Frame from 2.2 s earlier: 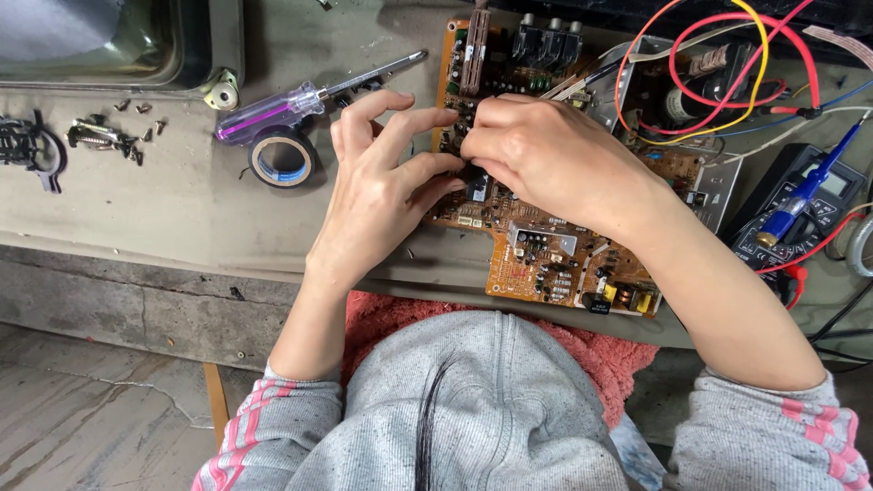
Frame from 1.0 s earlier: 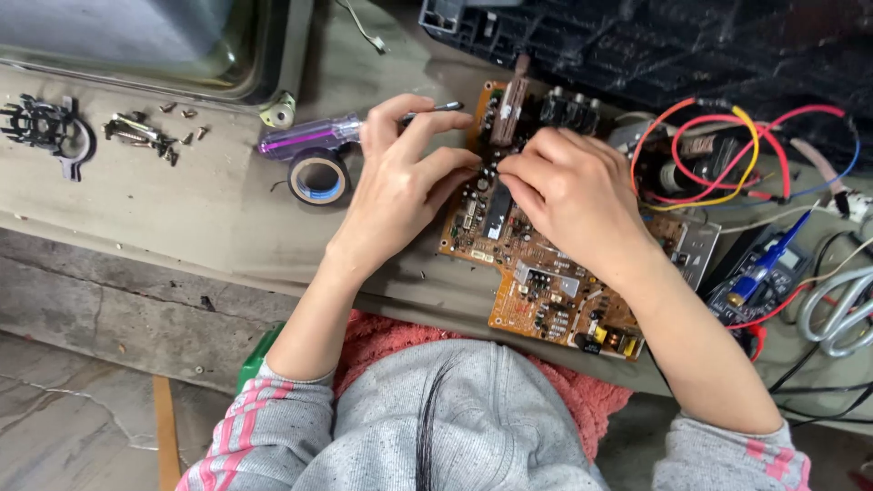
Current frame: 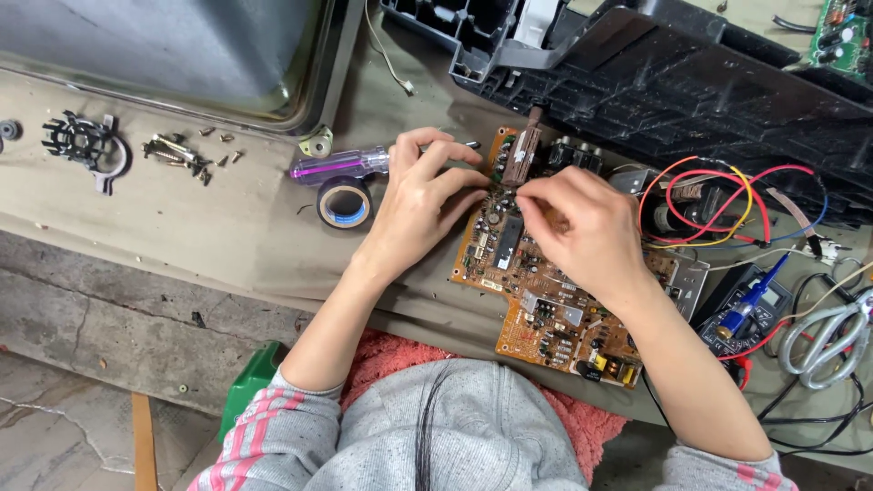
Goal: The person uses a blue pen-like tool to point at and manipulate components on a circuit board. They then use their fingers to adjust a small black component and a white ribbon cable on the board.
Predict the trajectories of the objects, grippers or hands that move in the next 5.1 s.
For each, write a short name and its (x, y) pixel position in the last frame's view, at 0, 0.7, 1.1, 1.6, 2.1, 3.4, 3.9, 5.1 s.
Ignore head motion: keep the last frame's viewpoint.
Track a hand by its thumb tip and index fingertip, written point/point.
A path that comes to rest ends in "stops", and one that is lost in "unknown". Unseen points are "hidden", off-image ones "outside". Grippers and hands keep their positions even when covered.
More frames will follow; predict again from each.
left hand: (488, 189)/(485, 182) (484, 190)/(480, 186) (480, 179)/(482, 180) (498, 176)/(493, 172) (503, 184)/(495, 177) (485, 165)/(490, 139) (495, 144)/(507, 123) (482, 138)/(480, 132)
right hand: (526, 198)/(522, 195) (509, 209)/(502, 200) (522, 201)/(507, 196) (539, 191)/(531, 197) (539, 195)/(533, 198) (545, 195)/(530, 174) (532, 204)/(527, 159) (528, 200)/(525, 149)

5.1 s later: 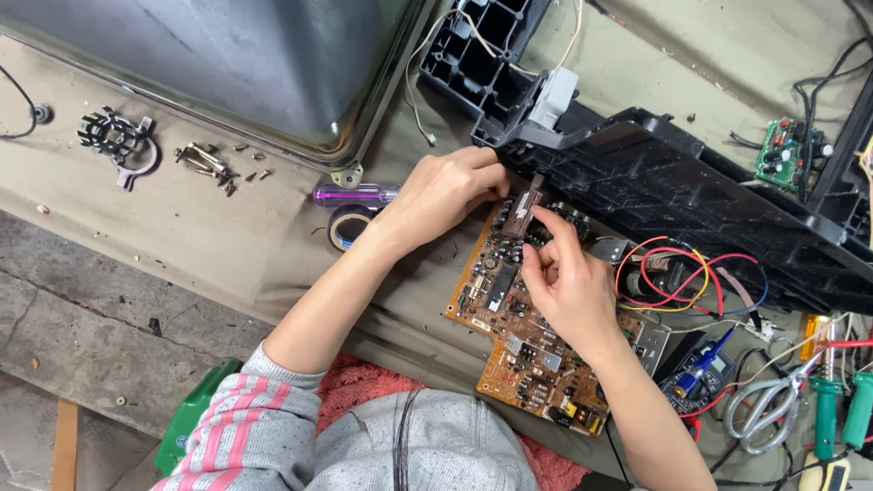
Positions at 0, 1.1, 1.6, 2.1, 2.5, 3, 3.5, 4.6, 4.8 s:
blue pen-like tester screwdriver: (705, 360) (705, 360) (705, 360) (705, 360) (705, 360) (705, 360) hidden (734, 412) (609, 367)
left hand: (495, 195)/(495, 190) (491, 216)/(483, 209) (496, 203)/(486, 199) (503, 201)/(491, 200) (505, 196)/(495, 196) (521, 212)/(524, 209) (511, 242)/(536, 238) (489, 256)/(502, 244) (496, 256)/(508, 234)
right hand: (529, 254)/(532, 210) (528, 251)/(531, 228) (526, 251)/(528, 222) (524, 251)/(529, 223) (526, 251)/(534, 215) (530, 248)/(535, 218) (735, 353)/(725, 319) (755, 428)/(776, 413) (596, 373)/(606, 354)

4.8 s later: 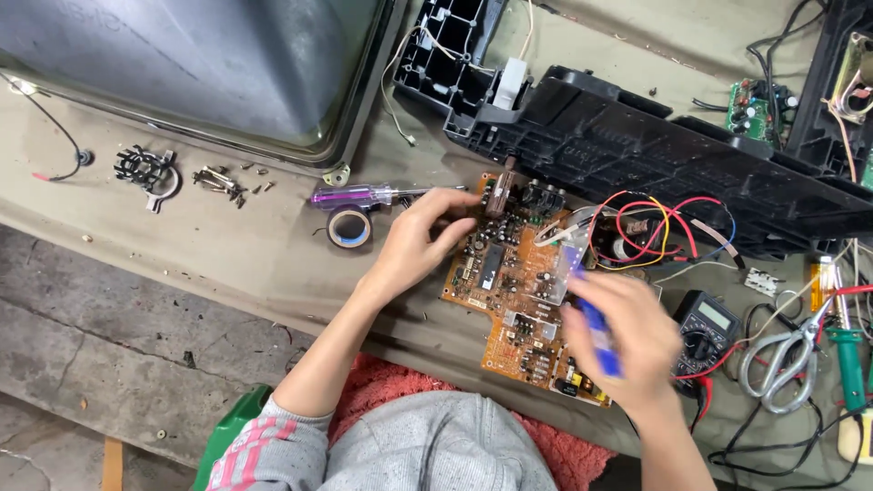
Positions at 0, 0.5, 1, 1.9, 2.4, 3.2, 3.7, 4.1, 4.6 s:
brown circuit board: (551, 286) (551, 286) (551, 286) (551, 286) (557, 292) (564, 302) stops
blue pen-like tester screwdriver: (591, 314) (494, 243) (472, 235) (567, 269) (573, 299) (569, 330) (507, 287) (501, 276) (500, 280)
left hand: (470, 221)/(478, 201) (500, 214)/(502, 152) (499, 211)/(497, 154) (441, 199)/(447, 179) (494, 277)/(469, 221) (474, 257)/(477, 246) (470, 245)/(471, 241) stops
right hand: (568, 308)/(572, 287) (482, 236)/(481, 226) (472, 232)/(476, 225) (542, 284)/(553, 266) (532, 288)/(559, 297) (541, 323)/(548, 314) (481, 295)/(489, 276) (484, 287)/(484, 269) (480, 289)/(479, 276)

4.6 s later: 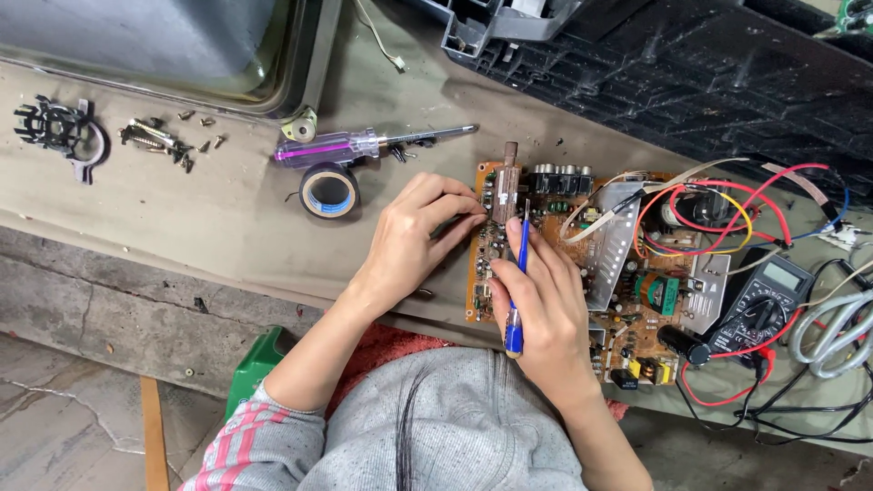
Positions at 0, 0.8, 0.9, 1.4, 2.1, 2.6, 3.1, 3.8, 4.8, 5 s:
brown circuit board: (595, 273) (588, 282) (590, 290) (755, 384) (766, 375) (736, 360) (713, 354) (697, 352) (698, 350) (711, 352)
blue pen-like tester screwdriver: (520, 282) (547, 245) (595, 265) outside outside outside outside outside outside outside
left hand: (479, 213)/(476, 212) (441, 243)/(455, 204) (458, 256)/(475, 210) outside outside outside/(817, 218) outside/(767, 197) outside/(740, 195) outside/(749, 200) outside/(774, 203)
right hand: (492, 280)/(491, 264) (510, 230)/(524, 241) (538, 241)/(571, 263) outside outside outside (839, 313)/(842, 327) (813, 310)/(838, 329) (832, 318)/(853, 337) (851, 330)/(868, 335)

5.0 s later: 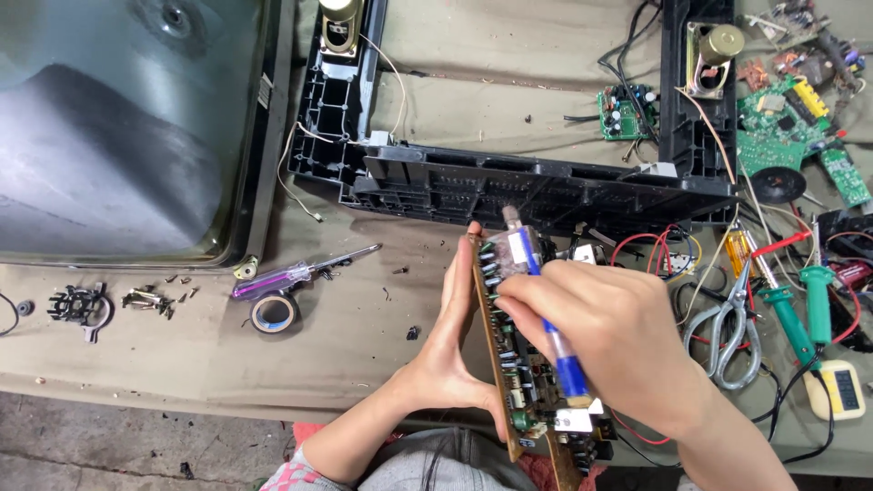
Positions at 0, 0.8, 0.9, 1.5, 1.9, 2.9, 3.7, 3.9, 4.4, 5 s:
brown circuit board: (542, 359) (521, 359) (519, 359) (517, 357) (514, 353) (502, 355) (500, 356) (497, 356) stops
blue pen-like tester screwdriver: (548, 319) (556, 404) (550, 408) (539, 402) (541, 401) (557, 391) (556, 385) (535, 394) (518, 398) (563, 389)
left hand: (507, 434)/(459, 241) (500, 442)/(458, 241) (496, 442)/(458, 242) (496, 438)/(458, 240) (497, 439)/(456, 238) (489, 437)/(449, 240) (489, 435)/(445, 242) (484, 434)/(443, 244) (475, 431)/(441, 244) (481, 434)/(438, 242)
right hand: (502, 296)/(513, 296) (510, 366)/(505, 365) (499, 362)/(495, 366) (494, 355)/(496, 354) (506, 359)/(493, 351) (510, 375)/(496, 332) (507, 347)/(488, 331) (488, 349)/(482, 346) (484, 376)/(467, 354) (525, 355)/(489, 324)

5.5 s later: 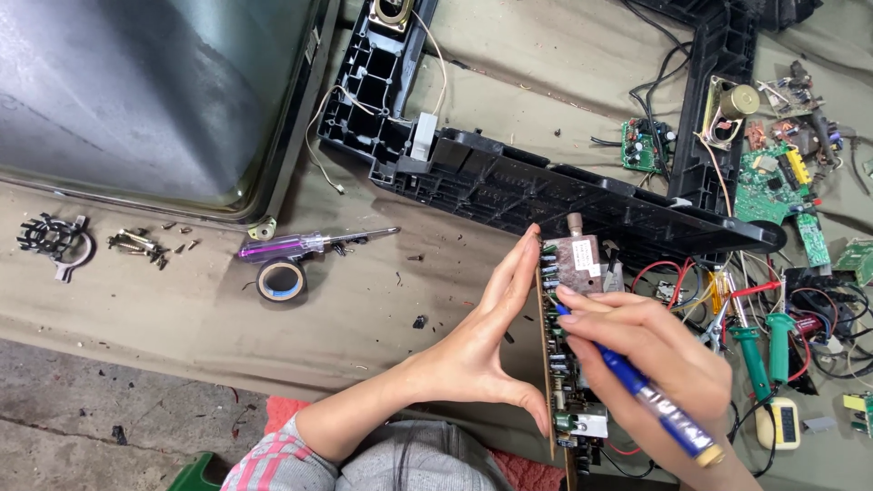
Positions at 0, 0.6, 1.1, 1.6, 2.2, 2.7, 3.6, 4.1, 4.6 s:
brown circuit board: (573, 355) (573, 355) (575, 353) (569, 345) (569, 345) (566, 346) (561, 350) (561, 370) (501, 362)
blue pen-like tester screwdriver: (630, 378) (615, 365) (594, 332) (577, 340) (568, 331) (565, 334) (572, 319) (658, 327) (543, 382)
left hand: (544, 430)/(533, 243) (536, 439)/(527, 239) (535, 434)/(524, 240) (526, 427)/(517, 236) (531, 414)/(516, 238) (528, 420)/(513, 241) (520, 429)/(512, 242) (468, 321)/(472, 246) (414, 300)/(420, 267)
right hand: (571, 337)/(564, 319) (598, 313)/(582, 289) (559, 294)/(564, 291) (596, 294)/(552, 292) (568, 293)/(553, 293) (549, 299)/(551, 296) (559, 301)/(541, 296) (604, 306)/(585, 293) (520, 349)/(513, 329)

